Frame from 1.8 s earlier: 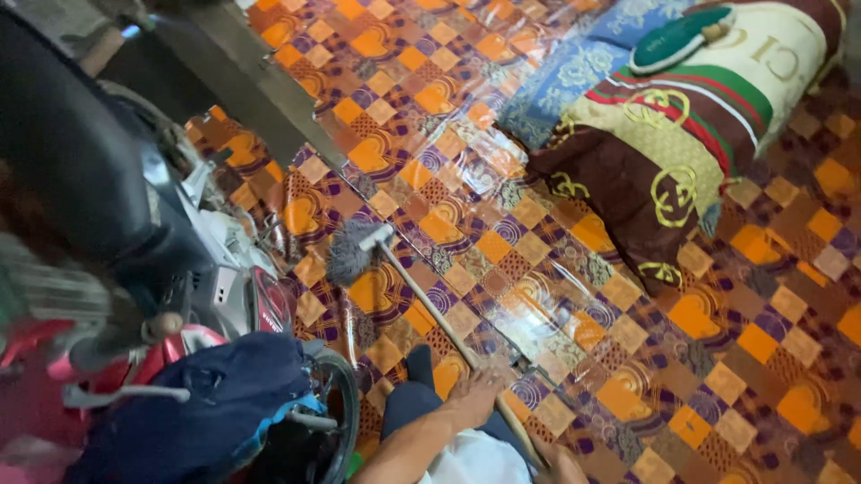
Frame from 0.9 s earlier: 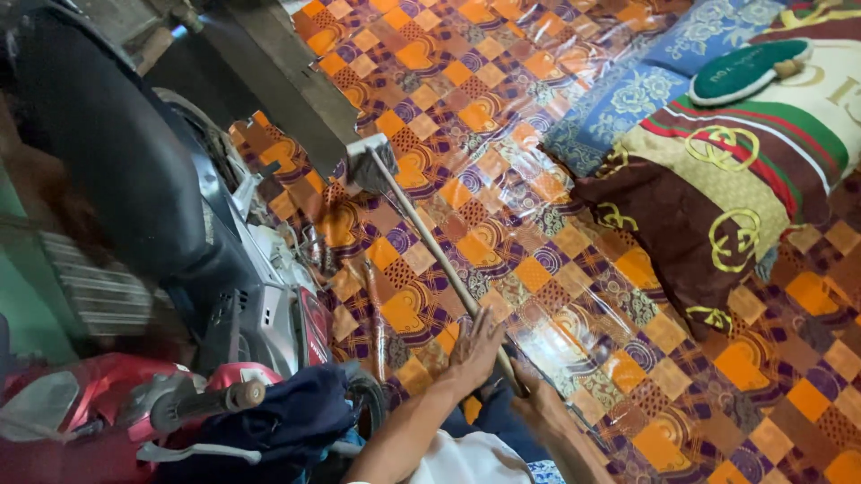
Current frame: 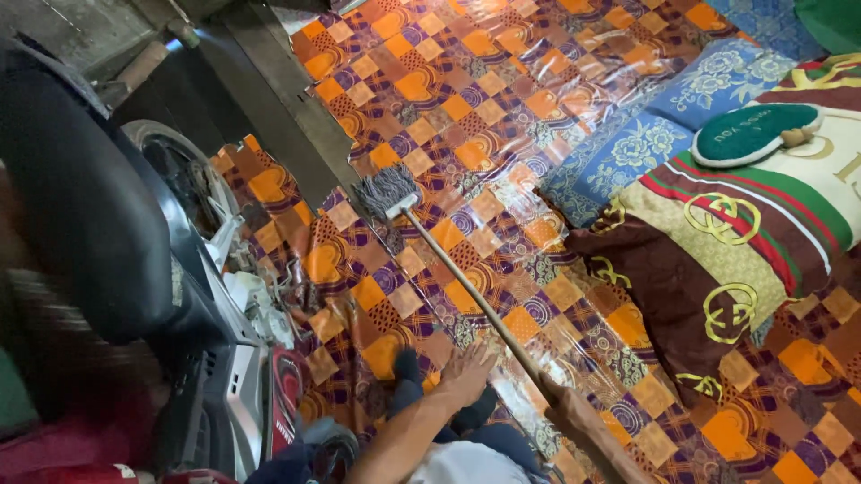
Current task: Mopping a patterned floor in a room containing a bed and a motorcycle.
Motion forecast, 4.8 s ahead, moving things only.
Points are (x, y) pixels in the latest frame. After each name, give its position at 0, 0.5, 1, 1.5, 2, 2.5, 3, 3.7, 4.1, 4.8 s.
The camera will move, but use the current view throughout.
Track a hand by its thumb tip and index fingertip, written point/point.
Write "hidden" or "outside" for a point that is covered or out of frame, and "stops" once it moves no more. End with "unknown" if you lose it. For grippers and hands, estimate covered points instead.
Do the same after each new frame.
gray string mop with wooden handle: (465, 284) (390, 189) (339, 111) (340, 123) (404, 186) (421, 269) (366, 172) (331, 105) (368, 124) (469, 274)
left hand: (479, 381)/(494, 353) (417, 273)/(427, 254) (343, 206)/(353, 186) (343, 207)/(357, 183) (418, 259)/(432, 231) (439, 346)/(463, 331) (397, 253)/(403, 228) (350, 188)/(364, 169) (387, 215)/(405, 196) (430, 312)/(458, 299)
right hand: (551, 408)/(543, 372) (448, 268)/(443, 259) (373, 167)/(373, 156) (386, 185)/(383, 179) (471, 292)/(472, 278) (513, 405)/(508, 376) (420, 250)/(418, 240) (376, 172)/(377, 165) (414, 207)/(417, 203) (515, 451)/(526, 429)

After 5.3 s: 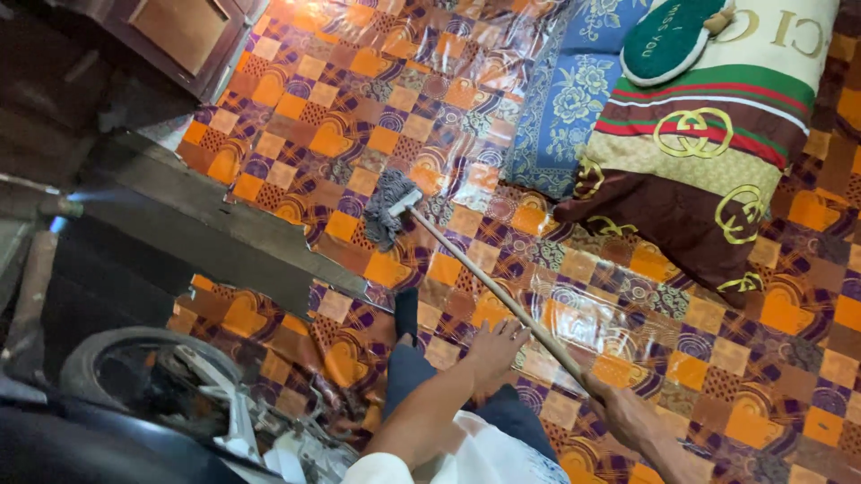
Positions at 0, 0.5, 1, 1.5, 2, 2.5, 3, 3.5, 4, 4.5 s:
gray string mop with wooden handle: (484, 278) (352, 185) (299, 155) (386, 217) (447, 300) (494, 272) (504, 251) (500, 269) (490, 264) (580, 303)
left hand: (508, 354)/(523, 330) (382, 255)/(395, 230) (326, 243)/(336, 212) (414, 280)/(435, 260) (478, 382)/(487, 379) (505, 352)/(514, 352) (502, 334)/(512, 326) (451, 338)/(455, 335) (420, 336)/(438, 337) (521, 359)/(537, 356)
right hand: (586, 399)/(581, 375) (418, 256)/(413, 245) (348, 211)/(354, 215) (446, 291)/(445, 282) (512, 471)/(521, 434) (527, 450)/(545, 414) (501, 390)/(517, 373) (397, 406)/(433, 405) unknown

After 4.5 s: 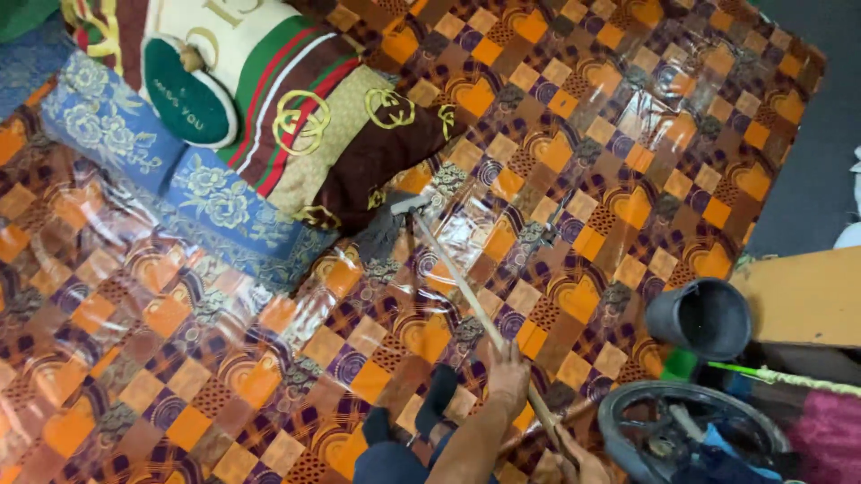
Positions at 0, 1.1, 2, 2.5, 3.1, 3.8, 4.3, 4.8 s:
gray string mop with wooden handle: (471, 298) (457, 311) outside outside outside (511, 350) (502, 361) (454, 429)
left hand: (519, 379)/(518, 359) (483, 407)/(500, 377) outside outside outside (418, 479)/(410, 439) outside/(402, 453) outside/(469, 459)
right hand: (561, 445)/(560, 417) (489, 449)/(499, 403) outside outside outside (533, 448)/(543, 398) (520, 462)/(530, 415) outside

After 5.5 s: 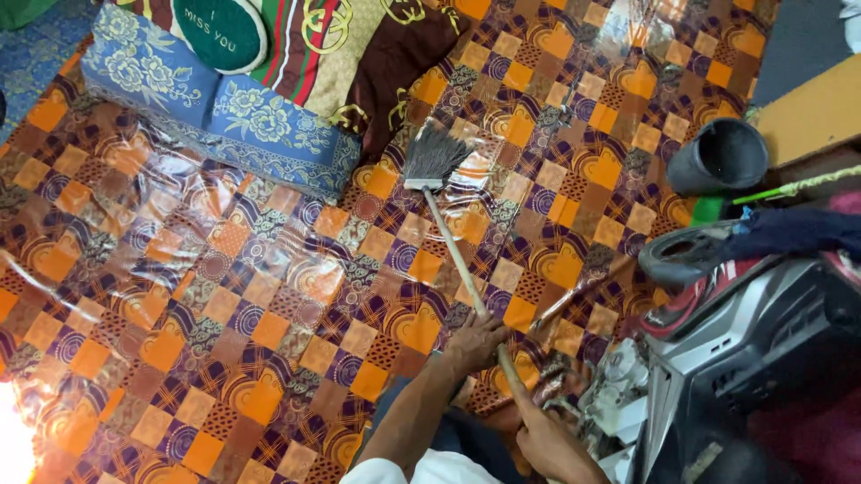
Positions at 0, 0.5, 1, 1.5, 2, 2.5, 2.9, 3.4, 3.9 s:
gray string mop with wooden handle: (465, 276) (437, 381) (447, 376) (467, 322) (504, 223) (539, 121) (572, 31) outside (590, 78)
left hand: (500, 358)/(503, 337) outside/(488, 468) outside (497, 407)/(497, 364) (534, 308)/(537, 276) (567, 202)/(567, 174) (593, 104)/(595, 82) (630, 62)/(639, 29) (604, 147)/(608, 138)

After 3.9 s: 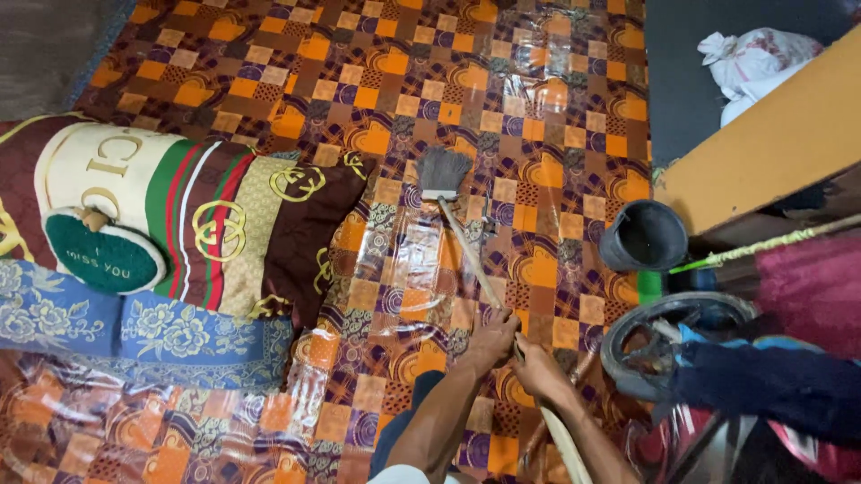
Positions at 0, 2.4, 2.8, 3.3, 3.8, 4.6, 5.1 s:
gray string mop with wooden handle: (478, 270) outside outside (466, 480) (496, 361) (506, 233) (512, 216)
left hand: (509, 335)/(512, 321) outside outside outside (512, 455)/(523, 415) (506, 311)/(501, 277) (522, 315)/(523, 255)

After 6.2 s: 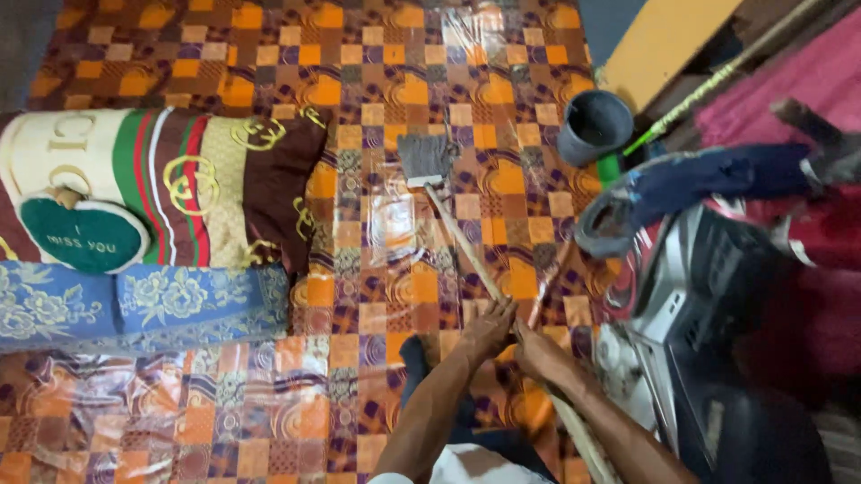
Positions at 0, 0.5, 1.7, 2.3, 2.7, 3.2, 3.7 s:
gray string mop with wooden handle: (476, 265) (465, 367) outside (380, 401) (386, 328) (401, 218) (405, 116)
left hand: (514, 343)/(514, 303) (514, 461)/(516, 432) outside (457, 456)/(440, 425) (463, 380)/(445, 356) (458, 264)/(442, 242) (438, 179)/(413, 162)
right hand: (519, 345)/(520, 328) outside unknown

